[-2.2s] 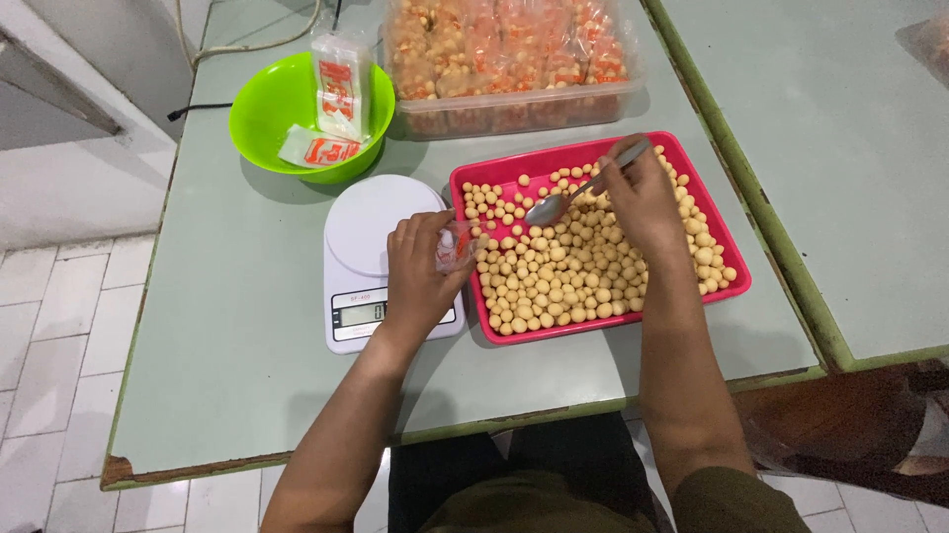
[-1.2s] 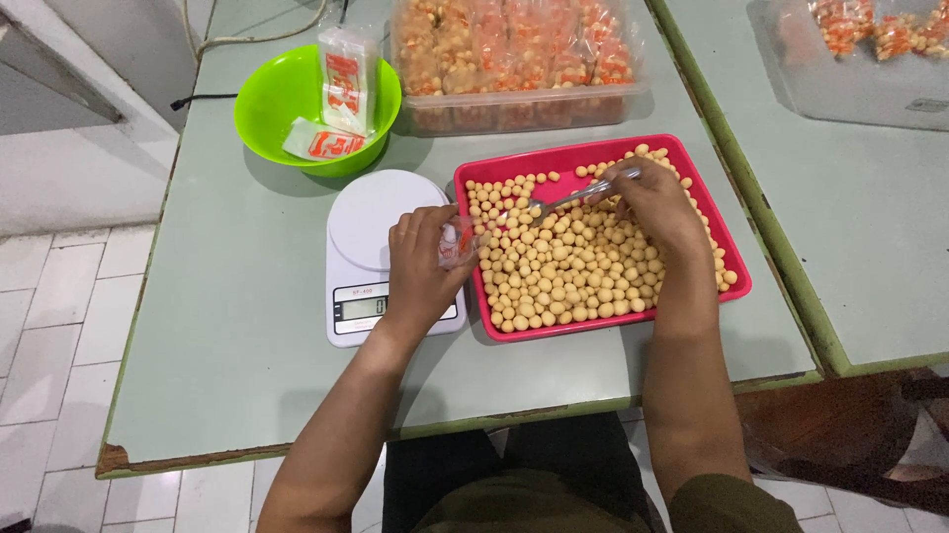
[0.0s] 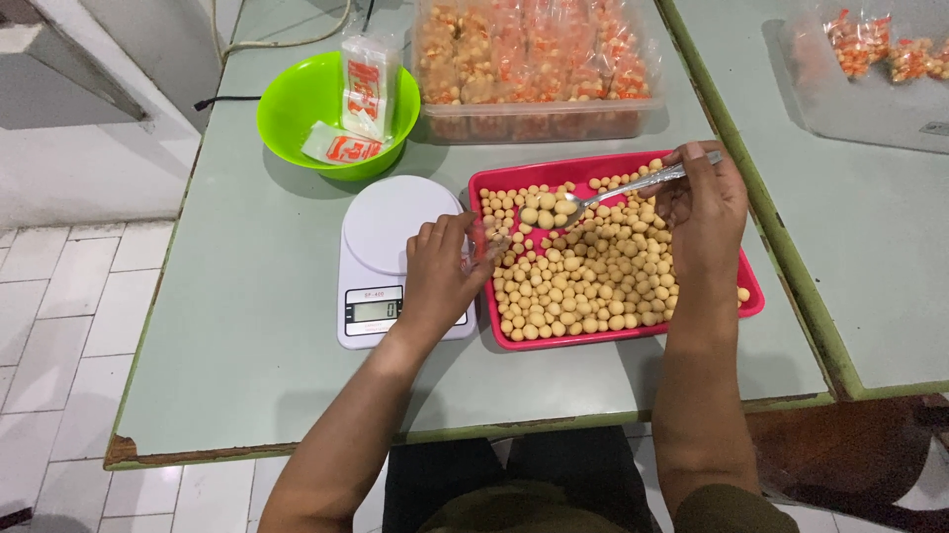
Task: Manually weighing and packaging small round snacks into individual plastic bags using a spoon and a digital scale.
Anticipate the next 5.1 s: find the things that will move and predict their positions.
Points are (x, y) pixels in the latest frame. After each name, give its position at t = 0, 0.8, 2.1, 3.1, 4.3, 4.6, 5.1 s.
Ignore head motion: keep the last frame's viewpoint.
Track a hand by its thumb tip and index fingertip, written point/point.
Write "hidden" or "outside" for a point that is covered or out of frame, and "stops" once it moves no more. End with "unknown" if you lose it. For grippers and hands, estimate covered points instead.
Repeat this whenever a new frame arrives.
metal spoon: (608, 194) (590, 215) (554, 223) (577, 216) stops
small clear plastic snack bag: (480, 244) (483, 247) (450, 253) (474, 324) (443, 306) stops
green plastic bowl of empty bags: (338, 117) (338, 117) (338, 117) (330, 115) (233, 158) stops
left hand: (490, 261)/(474, 220) (493, 261)/(481, 226) (480, 241)/(459, 223) (484, 300)/(479, 282) (455, 287)/(440, 270) (462, 292)/(449, 269) (471, 291)/(452, 275)
right hand: (694, 149)/(675, 162) (687, 178)/(661, 183) (553, 177)/(554, 169) (379, 127)/(388, 121) (407, 122)/(420, 97) (419, 123)/(423, 105) (439, 152)/(438, 122)

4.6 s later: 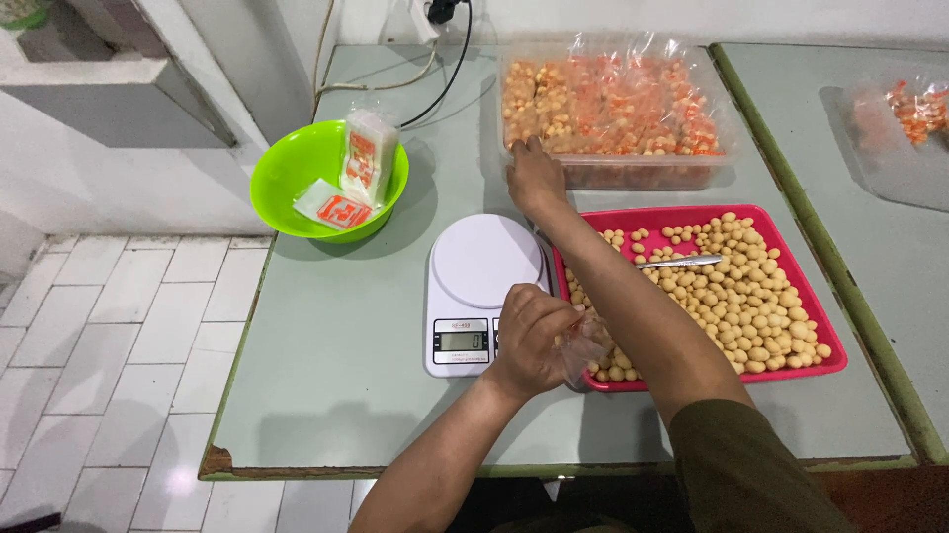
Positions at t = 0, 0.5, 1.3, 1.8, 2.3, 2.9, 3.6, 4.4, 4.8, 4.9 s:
small clear plastic snack bag: (584, 346) (579, 350) (573, 326) (586, 283) (639, 245) hidden hidden hidden hidden hidden
clear bin full of snack packets: (614, 113) (621, 118) (605, 123) (614, 123) (627, 115) (725, 122) outside outside outside outside
clear bin with a few snack packets: (904, 139) (904, 139) (904, 139) (904, 139) (904, 139) (904, 139) (904, 139) outside (937, 139) (903, 124)
left hand: (595, 335)/(585, 312) (599, 334)/(587, 318) (585, 316)/(579, 305) (600, 276)/(597, 264) (657, 231)/(663, 229) (710, 215)/(710, 215) (896, 219)/(894, 218) (874, 174)/(875, 154) (760, 171)/(753, 164) (729, 170)/(721, 163)
right hand: (513, 169)/(516, 152) (547, 199)/(542, 171) (738, 146)/(728, 161) (753, 138)/(742, 146) (787, 122)/(764, 126) (911, 146)/(877, 153) outside outside outside outside

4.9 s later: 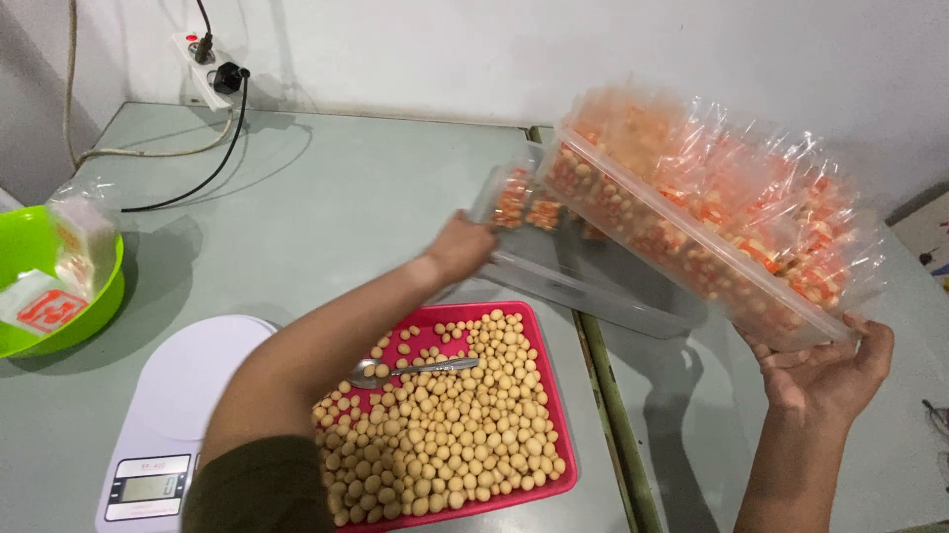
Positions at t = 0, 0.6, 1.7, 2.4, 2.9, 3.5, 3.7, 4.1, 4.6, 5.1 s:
clear bin full of snack packets: (709, 219) (694, 233) (650, 227) (644, 229) (644, 229) (644, 229) (644, 229) (640, 229) (642, 238) (605, 250)
clear bin with a few snack packets: (581, 249) (427, 210) (399, 205) (399, 204) (394, 205) (394, 196) (395, 195) (379, 213) (355, 223) (355, 223)
left hand: (492, 264)/(485, 256) (334, 274)/(315, 262) (301, 271)/(287, 258) (299, 265)/(281, 267) (292, 270)/(288, 259) (302, 255)/(299, 248) (299, 257)/(298, 248) (270, 281)/(274, 276) (221, 306)/(223, 286) (251, 393)/(219, 326)
right hand: (842, 317)/(837, 277) (809, 309)/(806, 291) (745, 280)/(740, 277) (760, 279)/(796, 283) (512, 275)/(515, 245) (491, 253)/(494, 236) (510, 251)/(520, 227) (562, 263)/(580, 239) (574, 273)/(595, 250) (342, 380)/(336, 337)

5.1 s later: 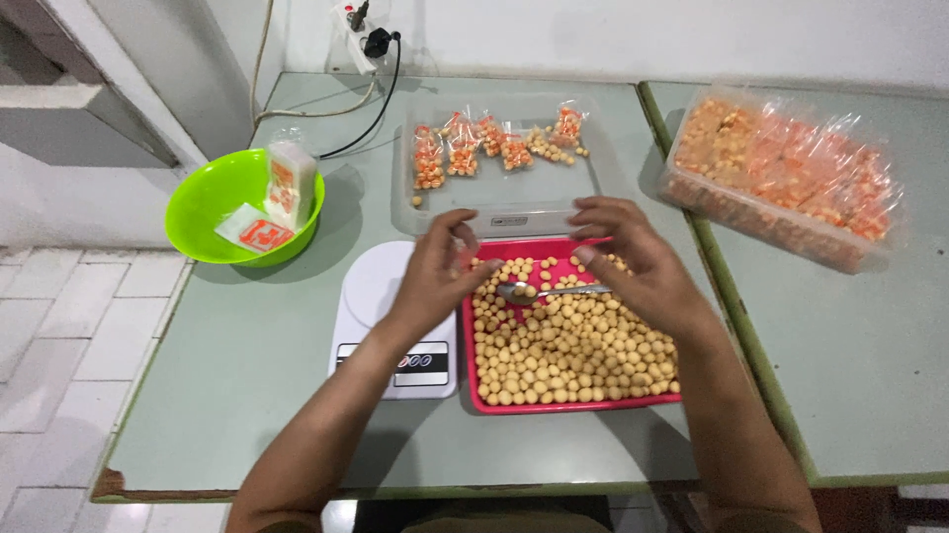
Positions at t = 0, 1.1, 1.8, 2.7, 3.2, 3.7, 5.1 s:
metal spoon: (550, 292) (550, 292) (550, 292) (550, 292) (550, 290) (555, 288) (546, 269)
small clear plastic snack bag: (463, 255) (446, 327) (438, 321) (455, 341) (448, 333) (441, 327) (436, 316)
left hand: (496, 267)/(471, 214) (475, 362)/(445, 288) (469, 348)/(445, 293) (473, 369)/(464, 309) (466, 349)/(449, 301) (461, 342)/(440, 296) (451, 332)/(429, 289)
right hand: (583, 251)/(575, 218) (474, 326)/(475, 323) (451, 325)/(459, 314) (463, 365)/(455, 355) (577, 292)/(575, 274) (593, 298)/(591, 288) (577, 254)/(572, 255)

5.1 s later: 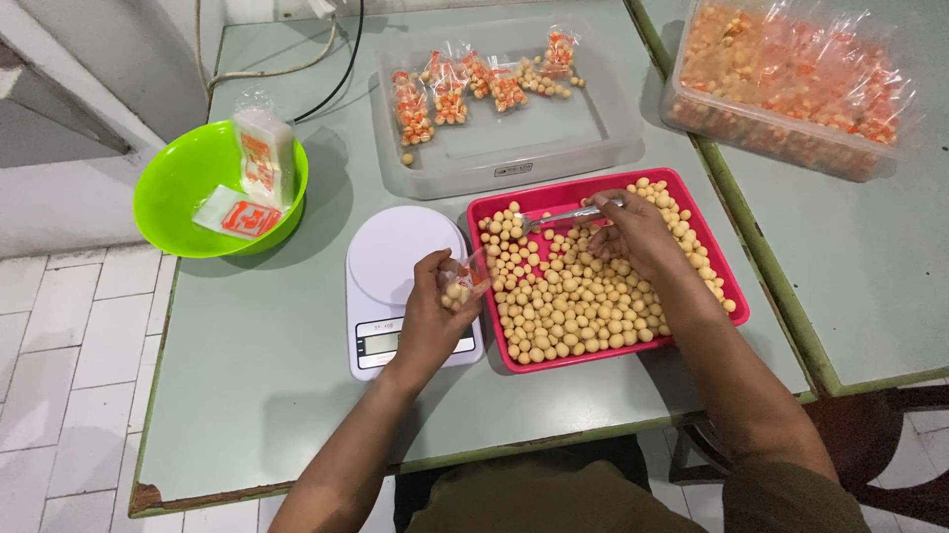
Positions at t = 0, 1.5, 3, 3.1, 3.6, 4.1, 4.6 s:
metal spoon: (558, 216) (578, 177) (570, 220) (565, 223) (497, 250) (510, 231) (579, 209)
right hand: (599, 198)/(592, 199) (665, 155)/(647, 160) (656, 173)/(640, 188) (645, 174)/(628, 189) (513, 220)/(500, 222) (526, 180)/(514, 199) (641, 172)/(625, 193)

